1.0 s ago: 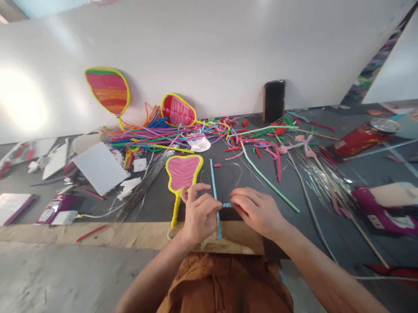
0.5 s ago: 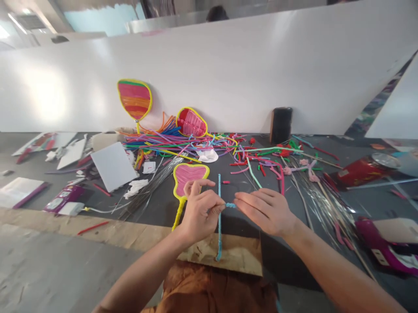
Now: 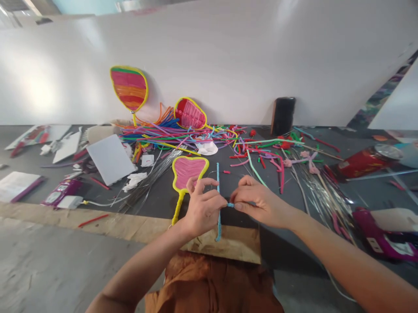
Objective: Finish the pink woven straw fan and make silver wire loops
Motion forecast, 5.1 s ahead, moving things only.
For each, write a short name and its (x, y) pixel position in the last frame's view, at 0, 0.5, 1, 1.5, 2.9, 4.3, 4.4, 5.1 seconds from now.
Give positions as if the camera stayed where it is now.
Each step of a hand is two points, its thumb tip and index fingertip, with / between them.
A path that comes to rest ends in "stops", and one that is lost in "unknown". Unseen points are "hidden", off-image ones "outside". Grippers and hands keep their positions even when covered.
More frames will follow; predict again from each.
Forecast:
silver wire loop with light blue wrapped section: (231, 205) (231, 202) (233, 200) (233, 205) (229, 207) (227, 214) stops
left hand: (218, 198)/(224, 208) (220, 197)/(224, 207) (223, 197)/(223, 206) (226, 200)/(226, 210) (221, 210)/(219, 211) (217, 207)/(220, 212) (219, 209)/(221, 215) (223, 210)/(225, 216)
right hand: (235, 206)/(234, 209) (242, 200)/(237, 201) (245, 201)/(240, 200) (244, 203)/(240, 208) (239, 209)/(238, 210) (238, 212)/(235, 217) (238, 212)/(235, 217) (239, 213)/(236, 220)

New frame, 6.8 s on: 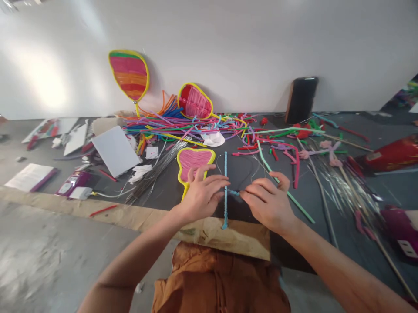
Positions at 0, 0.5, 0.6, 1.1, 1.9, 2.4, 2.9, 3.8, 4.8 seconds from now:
silver wire loop with light blue wrapped section: (234, 192) (229, 207) (228, 207) (235, 202) (241, 204) (252, 212) (252, 202) (239, 186) (239, 178)
left hand: (222, 192)/(230, 185) (217, 200)/(222, 205) (217, 202)/(221, 207) (218, 195)/(226, 200) (225, 205)/(223, 192) (235, 180)/(234, 173) (232, 176)/(231, 178) (219, 166)/(219, 166) (235, 177)/(238, 179)
right hand: (247, 192)/(242, 197) (237, 207)/(232, 209) (235, 210)/(230, 210) (226, 229)/(221, 219) (261, 172)/(259, 175) (279, 177)/(275, 179) (267, 167)/(265, 170) (250, 183)/(246, 179) (247, 177)/(247, 176)

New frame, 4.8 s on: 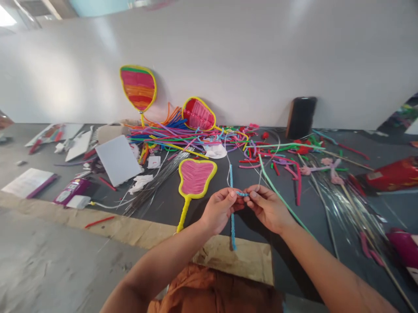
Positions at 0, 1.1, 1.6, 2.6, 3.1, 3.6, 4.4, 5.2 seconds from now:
silver wire loop with light blue wrapped section: (242, 194) (246, 200) (248, 203) (257, 215) (255, 213) (259, 216) (256, 215) (247, 206)
left hand: (238, 194)/(241, 195) (245, 198)/(243, 201) (248, 202)/(245, 205) (258, 215)/(256, 218) (254, 213)/(253, 217) (258, 216)/(256, 220) (256, 215)/(255, 219) (246, 205)/(244, 208)
right hand: (250, 193)/(250, 192) (253, 190)/(250, 189) (256, 188)/(255, 190) (268, 180)/(266, 183) (266, 181)/(265, 186) (267, 180)/(265, 188) (267, 181)/(265, 188) (258, 193)/(257, 202)

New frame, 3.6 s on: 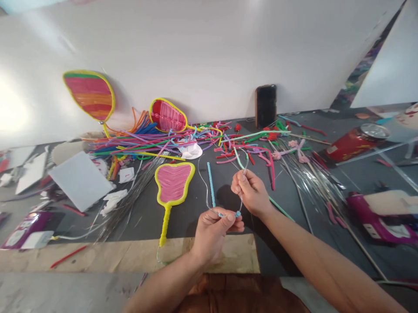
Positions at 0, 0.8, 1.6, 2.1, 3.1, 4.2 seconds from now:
silver wire loop with light blue wrapped section: (235, 214) (233, 213) (223, 206) (226, 206) (223, 207) (223, 205)
left hand: (233, 214)/(233, 218) (232, 213)/(233, 217) (221, 205)/(221, 208) (224, 206)/(224, 209) (222, 207)/(221, 210) (221, 206)/(221, 209)
right hand: (239, 175)/(239, 184) (239, 176)/(239, 183) (231, 191)/(232, 199) (232, 186)/(233, 196) (233, 185)/(232, 191) (230, 187)/(227, 197)

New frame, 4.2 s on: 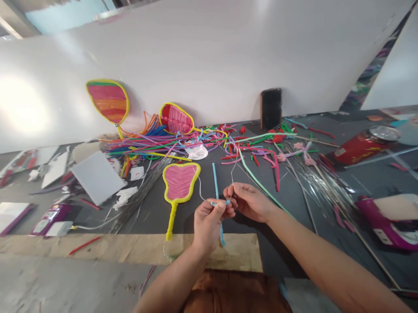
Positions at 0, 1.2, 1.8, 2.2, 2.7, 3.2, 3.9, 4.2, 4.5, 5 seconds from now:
silver wire loop with light blue wrapped section: (226, 202) (233, 212) (228, 213) (221, 214) (232, 200) (234, 198) (227, 207) (223, 204) stops
left hand: (224, 202)/(224, 206) (232, 211)/(232, 215) (205, 205)/(212, 204) (198, 209)/(199, 210) (211, 200)/(216, 201) (199, 185)/(200, 187) (199, 185)/(200, 191) (207, 187)/(208, 191) (211, 188)/(212, 192) (214, 194)/(217, 192)
right hand: (234, 185)/(231, 195) (240, 176)/(241, 182) (240, 180)/(242, 188) (234, 185)/(226, 192) (221, 209)/(219, 203) (222, 207)/(220, 202) (234, 220)/(229, 219) (222, 211)/(218, 211) (222, 211)/(226, 222) (224, 214)/(219, 216)

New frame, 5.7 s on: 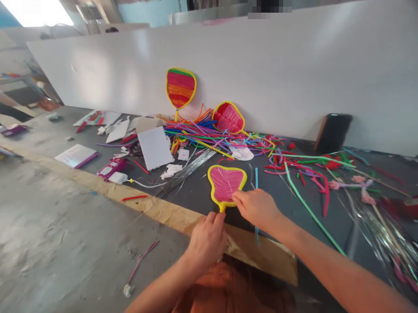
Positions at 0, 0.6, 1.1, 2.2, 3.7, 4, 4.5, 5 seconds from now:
silver wire loop with light blue wrapped section: (233, 197) (236, 211) (236, 211) (232, 218) (235, 228) (236, 230) (241, 233) (245, 234)
pink woven fan with wavy yellow rim and handle: (226, 185) (232, 190) (232, 190) (231, 190) (245, 193) (245, 195) (251, 195) (252, 197)
straight light blue pipe cleaner stick: (257, 184) (257, 184) (278, 197) (270, 170) stops
left hand: (218, 229)/(223, 217) (206, 204)/(212, 199) (218, 163)/(221, 161) (217, 168)/(220, 169) (237, 162)/(236, 164) (238, 164)/(237, 165) (240, 163)/(241, 166) (239, 174)/(239, 171)
right hand: (237, 197)/(239, 203) (261, 200)/(255, 198) (274, 197)/(270, 193) (249, 176)/(245, 172) (270, 181)/(263, 176) (264, 183)/(260, 177) (267, 181)/(264, 180) (270, 181)/(266, 179)

